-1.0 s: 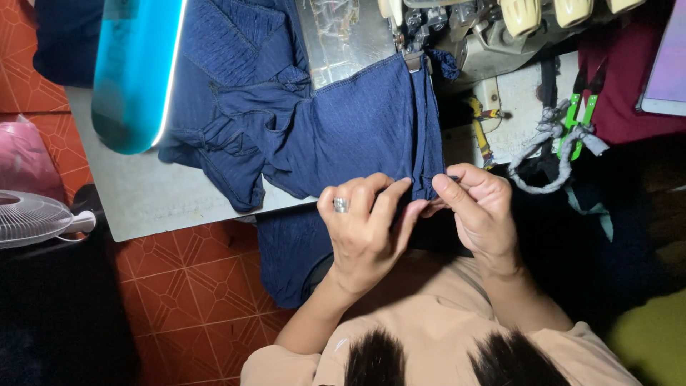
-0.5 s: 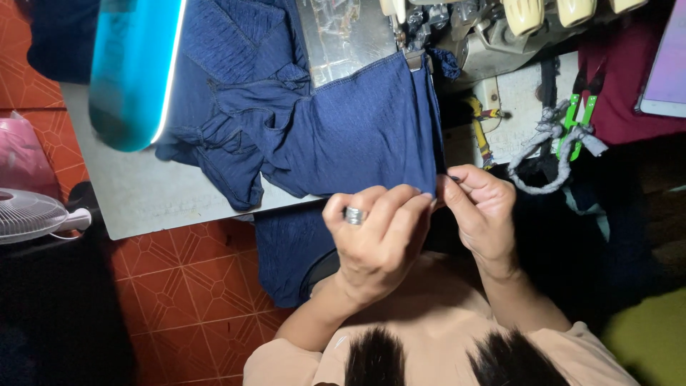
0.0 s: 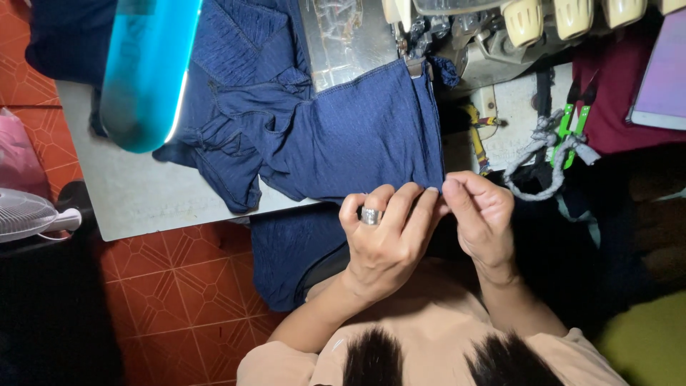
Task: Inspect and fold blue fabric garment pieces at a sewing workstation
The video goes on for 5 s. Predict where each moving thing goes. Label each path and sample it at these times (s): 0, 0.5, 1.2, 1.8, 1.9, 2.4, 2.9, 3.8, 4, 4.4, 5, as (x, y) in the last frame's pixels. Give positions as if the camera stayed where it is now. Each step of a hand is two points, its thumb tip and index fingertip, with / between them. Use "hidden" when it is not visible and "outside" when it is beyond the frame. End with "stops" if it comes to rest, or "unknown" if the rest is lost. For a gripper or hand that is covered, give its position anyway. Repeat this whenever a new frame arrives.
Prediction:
navy blue garment: (295, 116) (285, 117) (274, 92) (274, 96) (272, 94) (274, 90) (280, 84) (280, 73) (269, 65) (262, 64) (274, 89)
left hand: (439, 199)/(431, 196) (408, 202)/(422, 175) (397, 106)/(403, 75) (387, 61)/(375, 8) (393, 70)/(361, 16) (396, 141)/(391, 85) (389, 127)/(399, 87) (369, 127)/(405, 116) (354, 97)/(396, 99) (347, 79)/(388, 60) (402, 131)/(396, 113)
right hand: (449, 185)/(439, 191) (432, 182)/(428, 192) (424, 79)/(431, 127) (408, 140)/(399, 156) (396, 150)/(394, 151) (467, 166)/(468, 146) (481, 170)/(485, 124) (445, 216)/(443, 218) (435, 206)/(442, 209) (426, 204)/(430, 200) (434, 244)/(462, 258)

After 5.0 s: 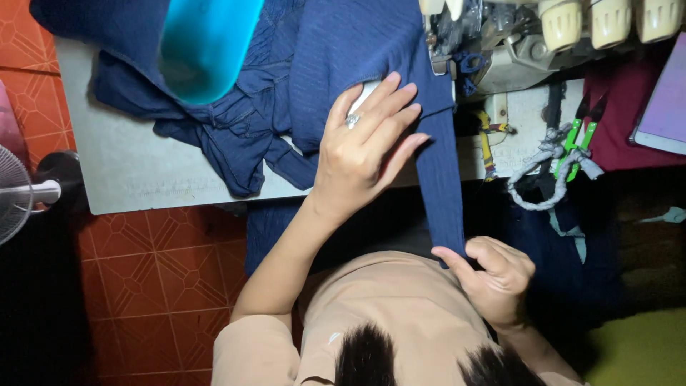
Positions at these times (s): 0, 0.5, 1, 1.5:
navy blue garment: (295, 75) (283, 83) (283, 121) (284, 161)
left hand: (421, 130)/(418, 112) (407, 72)/(414, 58) (392, 270)/(386, 243) (414, 290)/(413, 295)
right hand: (436, 247)/(464, 263) (428, 244)/(436, 244) (408, 282)/(410, 276) (427, 309)/(432, 305)

